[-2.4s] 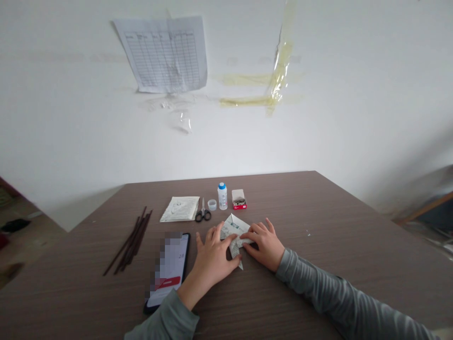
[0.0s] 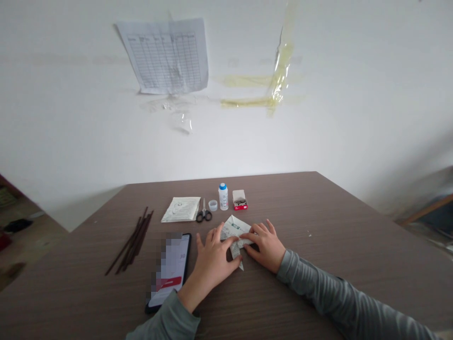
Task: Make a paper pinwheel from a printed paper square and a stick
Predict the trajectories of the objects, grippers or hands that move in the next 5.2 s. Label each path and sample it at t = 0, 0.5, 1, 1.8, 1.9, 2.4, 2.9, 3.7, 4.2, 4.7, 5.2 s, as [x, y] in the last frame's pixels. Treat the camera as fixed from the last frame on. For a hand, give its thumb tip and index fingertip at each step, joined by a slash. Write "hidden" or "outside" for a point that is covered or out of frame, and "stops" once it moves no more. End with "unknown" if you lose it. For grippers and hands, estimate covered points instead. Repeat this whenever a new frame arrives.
left hand: [234, 257]/[237, 240] [234, 258]/[236, 239] [234, 258]/[236, 241] [234, 259]/[234, 236] [233, 258]/[235, 237] [235, 258]/[235, 237] [230, 255]/[232, 235] [223, 253]/[235, 230] [221, 248]/[232, 228] [216, 246]/[225, 240] [213, 247]/[223, 240]
right hand: [245, 245]/[237, 240] [244, 244]/[237, 239] [244, 244]/[237, 240] [243, 245]/[236, 240] [243, 245]/[235, 240] [244, 243]/[236, 240] [246, 241]/[240, 240] [256, 241]/[239, 237] [250, 245]/[242, 233] [250, 245]/[245, 232] [250, 236]/[243, 225]

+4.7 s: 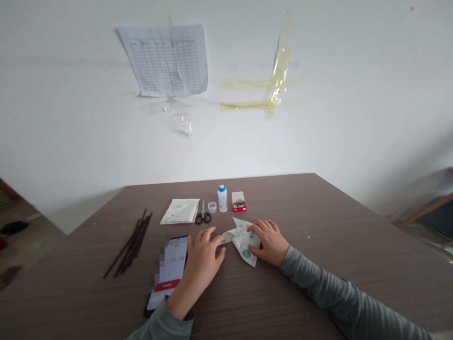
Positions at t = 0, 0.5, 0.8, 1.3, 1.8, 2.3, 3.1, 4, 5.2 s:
white glue bottle with blue top: [223, 198] [223, 198] [223, 198] [223, 198] [226, 198] [250, 202] [245, 215] [242, 217] hidden
right hand: [249, 246]/[244, 233] [249, 237]/[242, 227] [243, 218]/[233, 209] [233, 209]/[215, 203] [235, 207]/[218, 199] [251, 208]/[243, 193] [236, 224]/[245, 226] [233, 227]/[245, 227] unknown

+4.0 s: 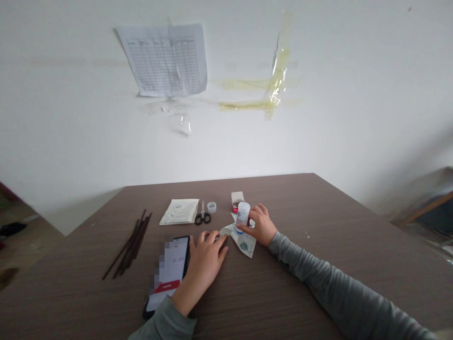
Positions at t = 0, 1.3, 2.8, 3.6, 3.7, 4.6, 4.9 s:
printed paper pinwheel: [241, 236] [243, 232] [243, 235] [236, 238] [236, 239] [232, 239] [232, 239]
white glue bottle with blue top: [242, 217] hidden [257, 206] [248, 201] [246, 200] [222, 198] [222, 199]
left hand: [220, 246]/[228, 237] [219, 246]/[228, 237] [218, 247]/[227, 237] [211, 246]/[220, 239] [210, 245]/[220, 239] stops

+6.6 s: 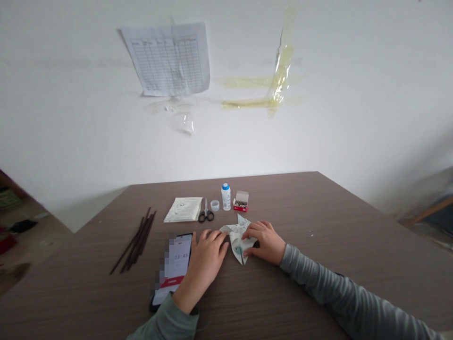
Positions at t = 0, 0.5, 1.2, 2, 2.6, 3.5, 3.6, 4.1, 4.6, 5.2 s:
left hand: [220, 242]/[228, 234] [223, 241]/[227, 234] [228, 247]/[228, 234] [228, 248]/[229, 229] [231, 246]/[239, 236] stops
right hand: [241, 255]/[240, 241] [247, 246]/[241, 247] [244, 237]/[245, 244] [245, 238]/[241, 241] [245, 236]/[242, 241] [246, 237]/[241, 242] [246, 237]/[241, 242] [245, 242]/[240, 241] stops

